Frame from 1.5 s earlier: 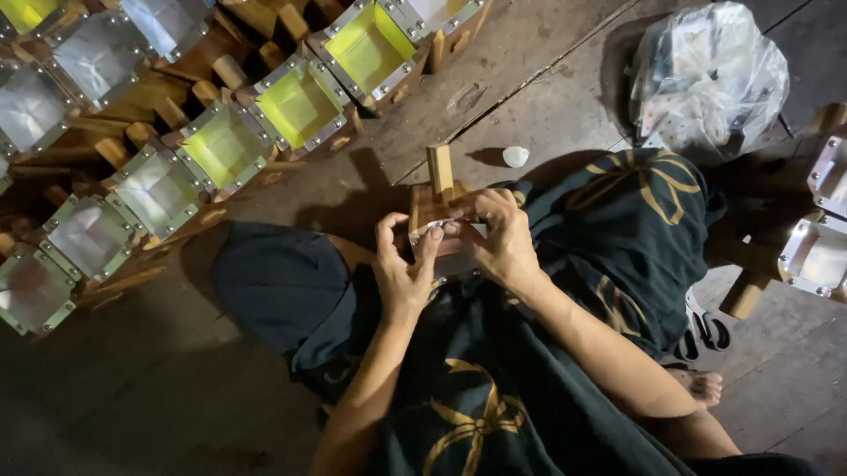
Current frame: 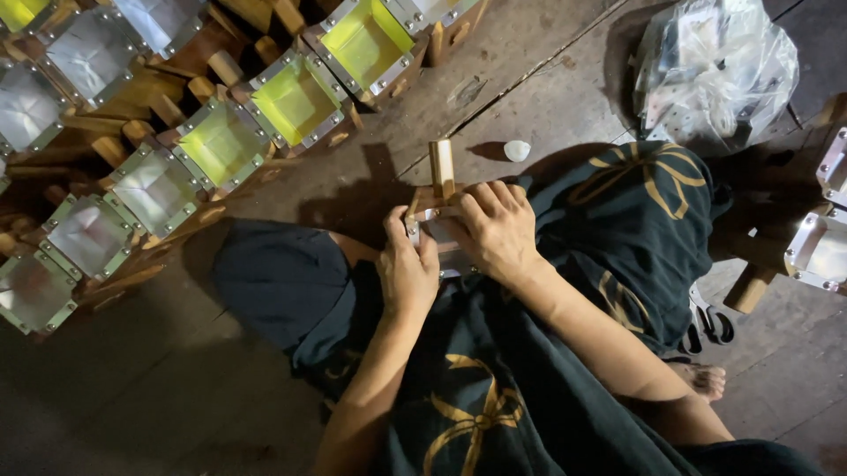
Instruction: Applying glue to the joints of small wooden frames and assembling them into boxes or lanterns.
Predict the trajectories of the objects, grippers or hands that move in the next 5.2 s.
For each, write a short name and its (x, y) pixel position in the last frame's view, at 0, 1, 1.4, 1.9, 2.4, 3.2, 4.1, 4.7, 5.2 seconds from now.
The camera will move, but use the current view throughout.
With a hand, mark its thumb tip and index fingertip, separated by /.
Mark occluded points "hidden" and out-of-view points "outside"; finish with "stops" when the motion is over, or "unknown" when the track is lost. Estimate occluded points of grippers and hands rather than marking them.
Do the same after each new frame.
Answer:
wooden lantern box with a peg handle and metal-rimmed clear ends: (441, 227) (454, 237) (454, 241) (455, 239) (446, 234) (448, 211) (437, 216) stops
left hand: (423, 231)/(406, 206) (439, 255)/(405, 221) (439, 279)/(408, 236) (446, 281)/(415, 237) (444, 250)/(410, 231) (433, 242)/(396, 226) (416, 221)/(394, 213) (417, 224)/(393, 215) (428, 195)/(402, 182)
right hand: (448, 215)/(455, 206) (504, 196)/(509, 166) (474, 246)/(469, 223) (453, 261)/(454, 235) (450, 245)/(467, 243) (506, 171)/(540, 132) (456, 204)/(453, 172) (452, 196)/(455, 179) (449, 195)/(453, 176)

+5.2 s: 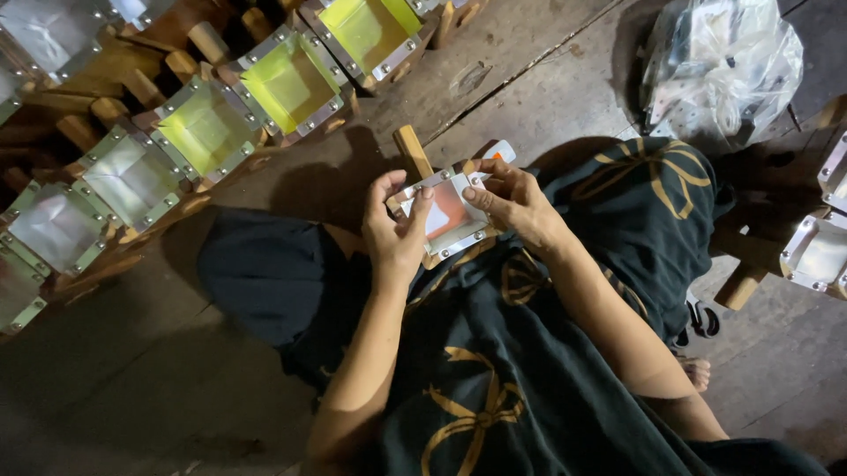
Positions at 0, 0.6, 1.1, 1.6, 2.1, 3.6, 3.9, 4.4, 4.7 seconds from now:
wooden lantern box with a peg handle and metal-rimmed clear ends: (443, 212) (444, 212) (443, 212) (426, 205) (432, 175) (423, 169) stops
small white glue bottle: (498, 155) (498, 155) (494, 153) (528, 147) (566, 140) (478, 214) (476, 214) (475, 215) (497, 213)
left hand: (433, 190)/(404, 175) (390, 209)/(373, 208) (418, 227)/(394, 210) (410, 234)/(370, 214) (436, 237)/(388, 221) (437, 228)/(401, 223) stops
right hand: (456, 192)/(459, 171) (534, 152)/(545, 137) (484, 167)/(502, 132) (480, 172)/(479, 147) (542, 159)/(564, 144) (486, 212)/(482, 206) (487, 214)/(483, 210) (486, 217)/(482, 215) (507, 211)/(513, 194)

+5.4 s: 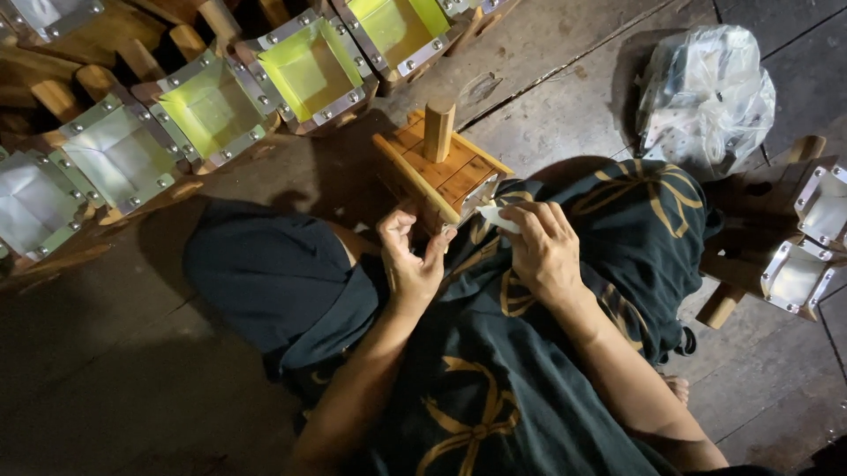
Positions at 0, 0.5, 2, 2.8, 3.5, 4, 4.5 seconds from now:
wooden lantern box with a peg handle and metal-rimmed clear ends: (437, 169) (438, 168) (457, 202) (474, 224) (440, 182) (425, 186) (445, 202)
small white glue bottle: (499, 217) (499, 217) (565, 182) (570, 177) (550, 178) (543, 177) (528, 157)
left hand: (449, 232)/(409, 222) (451, 233)/(411, 223) (431, 209)/(396, 202) (405, 207)/(414, 189) (459, 211)/(419, 187) (450, 211)/(378, 192) (418, 215)/(373, 200)
right hand: (498, 222)/(504, 212) (497, 221)/(501, 212) (562, 189)/(568, 176) (560, 187)/(565, 168) (545, 191)/(549, 177) (536, 185)/(547, 176) (517, 162)/(537, 148)

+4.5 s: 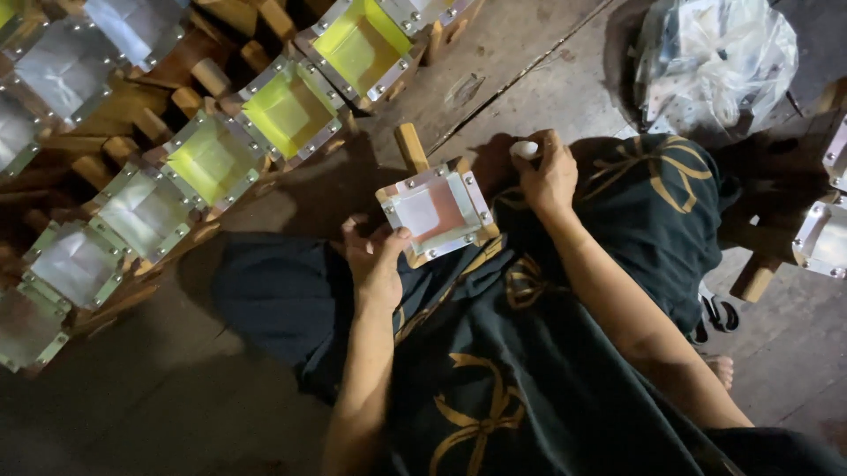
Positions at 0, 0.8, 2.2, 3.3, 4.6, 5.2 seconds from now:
wooden lantern box with a peg handle and metal-rimmed clear ends: (437, 212) (450, 209) (449, 210) (421, 204) (415, 201) (417, 216)
small white glue bottle: (524, 151) (494, 162) (494, 162) (494, 162) hidden (549, 194)
left hand: (411, 229)/(369, 219) (432, 210)/(391, 197) (429, 241)/(388, 216) (426, 237)/(374, 211) (400, 208)/(367, 198) (409, 249)/(367, 238)
right hand: (515, 157)/(532, 140) (478, 195)/(477, 170) (482, 225)/(486, 174) (457, 255)/(466, 193) (496, 177)/(478, 150) (520, 213)/(542, 183)

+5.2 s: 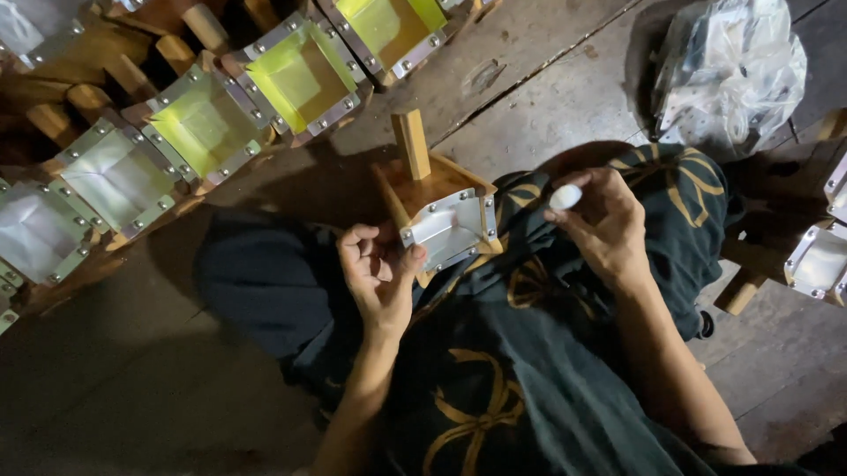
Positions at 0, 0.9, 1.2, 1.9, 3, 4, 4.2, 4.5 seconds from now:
wooden lantern box with a peg handle and metal-rimmed clear ends: (434, 212) (422, 200) (421, 203) (425, 209) (434, 231) stops
small white glue bottle: (565, 198) (521, 244) (503, 248) (491, 251) (533, 237) (508, 225) (506, 226) (535, 214)
left hand: (423, 246)/(377, 230) (455, 240)/(403, 244) (458, 243)/(406, 250) (465, 249)/(418, 258) (464, 236)/(430, 212) (476, 237)/(446, 212) (471, 238)/(444, 211) (466, 231)/(436, 207)
right hand: (538, 216)/(563, 187) (524, 250)/(525, 230) (506, 257)/(504, 240) (502, 264)/(494, 256) (531, 239)/(535, 227) (519, 225)/(513, 227) (518, 226)/(513, 230) (537, 212)/(537, 204)

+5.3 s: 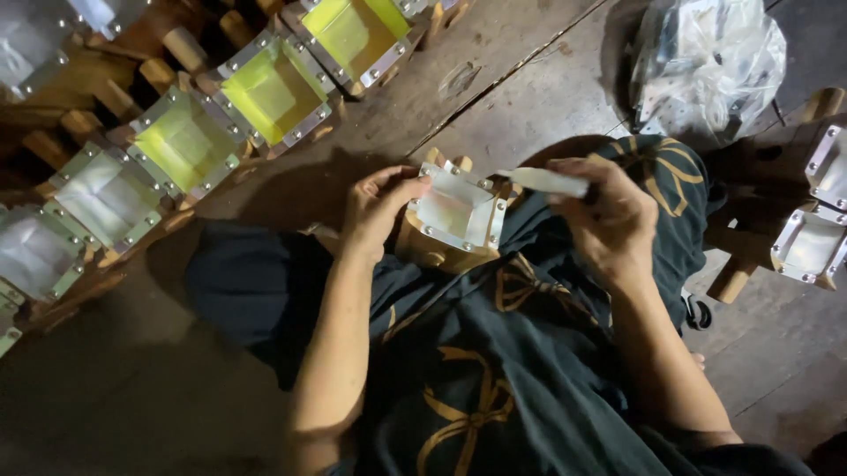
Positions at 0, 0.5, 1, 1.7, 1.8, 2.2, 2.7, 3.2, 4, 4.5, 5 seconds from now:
wooden lantern box with a peg handle and metal-rimmed clear ends: (449, 221) (449, 219) (445, 223) (458, 222) (464, 224) (468, 226) (466, 225) (466, 225) (454, 213) (462, 241) (462, 281)
small white glue bottle: (547, 181) (477, 169) (452, 168) (546, 181) (558, 196) (549, 223) (535, 225) (527, 223) (549, 181) (556, 185) (513, 219)
left hand: (434, 182)/(423, 168) (431, 174)/(432, 169) (431, 170)/(432, 176) (460, 174)/(446, 173) (464, 172)/(449, 173) (471, 176)/(456, 178) (470, 173)/(457, 180) (469, 174)/(455, 180) (448, 238)/(411, 168) (442, 294)/(419, 164) (453, 297)/(456, 189)
right hand: (536, 191)/(552, 166) (484, 175)/(474, 168) (474, 172)/(463, 175) (552, 184)/(552, 172) (564, 197)/(567, 187) (557, 223)/(553, 218) (549, 225)/(538, 227) (542, 225)/(530, 229) (560, 184)/(560, 177) (550, 203)/(561, 169) (522, 233)/(505, 218)

